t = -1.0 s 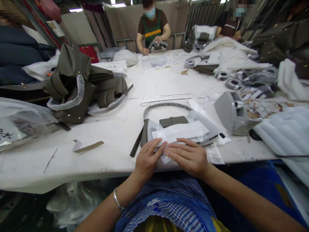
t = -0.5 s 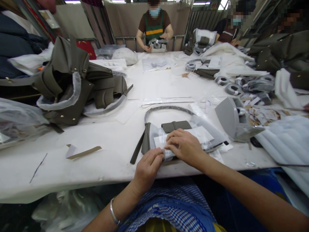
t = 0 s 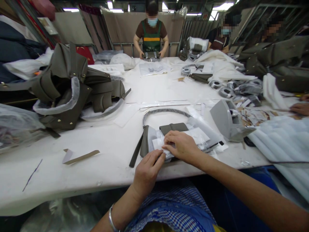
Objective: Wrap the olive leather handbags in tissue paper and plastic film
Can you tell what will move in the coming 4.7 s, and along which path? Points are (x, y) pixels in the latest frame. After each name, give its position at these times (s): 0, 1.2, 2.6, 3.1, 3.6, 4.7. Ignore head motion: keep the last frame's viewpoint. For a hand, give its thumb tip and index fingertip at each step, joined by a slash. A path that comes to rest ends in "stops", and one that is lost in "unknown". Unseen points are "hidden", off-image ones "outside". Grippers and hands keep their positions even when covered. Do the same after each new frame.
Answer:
left hand: (161, 161)/(166, 154) (162, 162)/(166, 154) (161, 160)/(167, 154) (159, 167)/(167, 155) (167, 165)/(165, 155) (166, 160)/(163, 153)

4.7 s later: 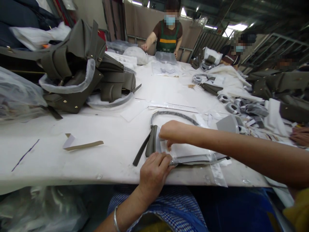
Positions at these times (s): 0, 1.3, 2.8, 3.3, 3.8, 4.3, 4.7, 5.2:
olive handbag wrapped in tissue and film: (182, 148) (182, 148) (198, 122) (200, 119) (202, 116) (217, 123) (223, 127) (223, 129)
coiled strap in plastic film: (233, 108) (233, 108) (233, 108) (233, 107) (240, 102) (209, 127) (192, 108) (194, 107)
left hand: (174, 165)/(172, 157) (175, 168)/(176, 158) (165, 96)/(153, 92) unknown

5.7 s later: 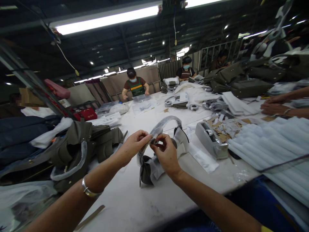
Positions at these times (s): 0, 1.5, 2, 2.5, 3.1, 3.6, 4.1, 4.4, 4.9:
olive handbag wrapped in tissue and film: (158, 162) (147, 166) (144, 169) (144, 170) (143, 170) (143, 176) (140, 180) (139, 181) (134, 183)
coiled strap in plastic film: (155, 142) (131, 146) (129, 148) (129, 149) (131, 149) (136, 153) (131, 150) (128, 151) (126, 148)
brown and white cardboard strip: hidden hidden hidden hidden (161, 142) (140, 157) (138, 156) (135, 157) (138, 153)
left hand: (154, 135)/(150, 138) (126, 150)/(124, 146) (126, 150)/(126, 146) (128, 150)/(128, 145) (130, 147)/(131, 144) (137, 150)/(137, 146) (136, 153)/(137, 148) (134, 152)/(133, 145) (132, 152)/(130, 139)
right hand: (152, 144)/(157, 139) (183, 134)/(185, 131) unknown

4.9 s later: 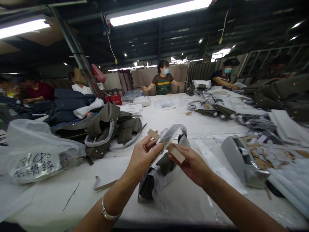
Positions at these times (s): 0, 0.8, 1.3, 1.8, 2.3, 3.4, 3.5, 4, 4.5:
olive handbag wrapped in tissue and film: (159, 173) (163, 172) (165, 170) (172, 169) (172, 167) (173, 165) (173, 165) (168, 168) (165, 171)
brown and white cardboard strip: (167, 146) (164, 144) (162, 144) (164, 144) (161, 148) (160, 144) (160, 144) (169, 146) (170, 148)
left hand: (164, 143)/(159, 131) (162, 147)/(162, 139) (160, 150)/(164, 140) (163, 158)/(165, 140) (166, 150)/(158, 140) (163, 145)/(155, 138) (162, 145)/(154, 138) (169, 150)/(165, 142) (168, 154)/(166, 145)
right hand: (174, 146)/(168, 145) (167, 146)/(166, 149) (165, 147)/(167, 150) (167, 149)/(168, 151) (188, 148)/(183, 144) (262, 181)/(264, 186) (261, 183)/(263, 188) (184, 157)/(182, 162) (175, 153)/(174, 160)

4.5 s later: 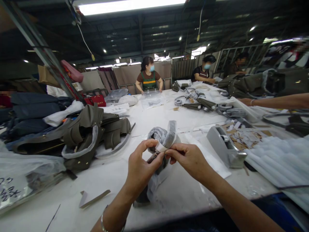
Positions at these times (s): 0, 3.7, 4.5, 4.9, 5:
olive handbag wrapped in tissue and film: (158, 173) (154, 166) stops
brown hang tag with string: hidden (229, 105) (207, 147) (194, 148) (193, 144)
left hand: (159, 153)/(156, 145) (173, 133)/(173, 126) (203, 133)/(199, 132) (197, 121)/(194, 123) (197, 119)/(195, 117)
right hand: (167, 151)/(167, 158) (230, 99)/(226, 101) (212, 114)/(207, 115) (219, 131)/(216, 129) (216, 136)/(214, 133)

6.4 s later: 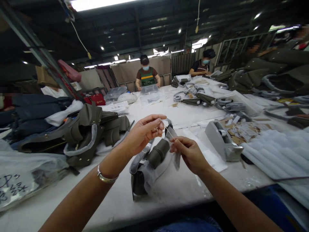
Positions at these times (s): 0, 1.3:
brown hang tag with string: (175, 148) (153, 168)
left hand: (162, 121)/(166, 119) (123, 153)/(125, 158)
right hand: (172, 142)/(169, 141) (147, 160)/(145, 157)

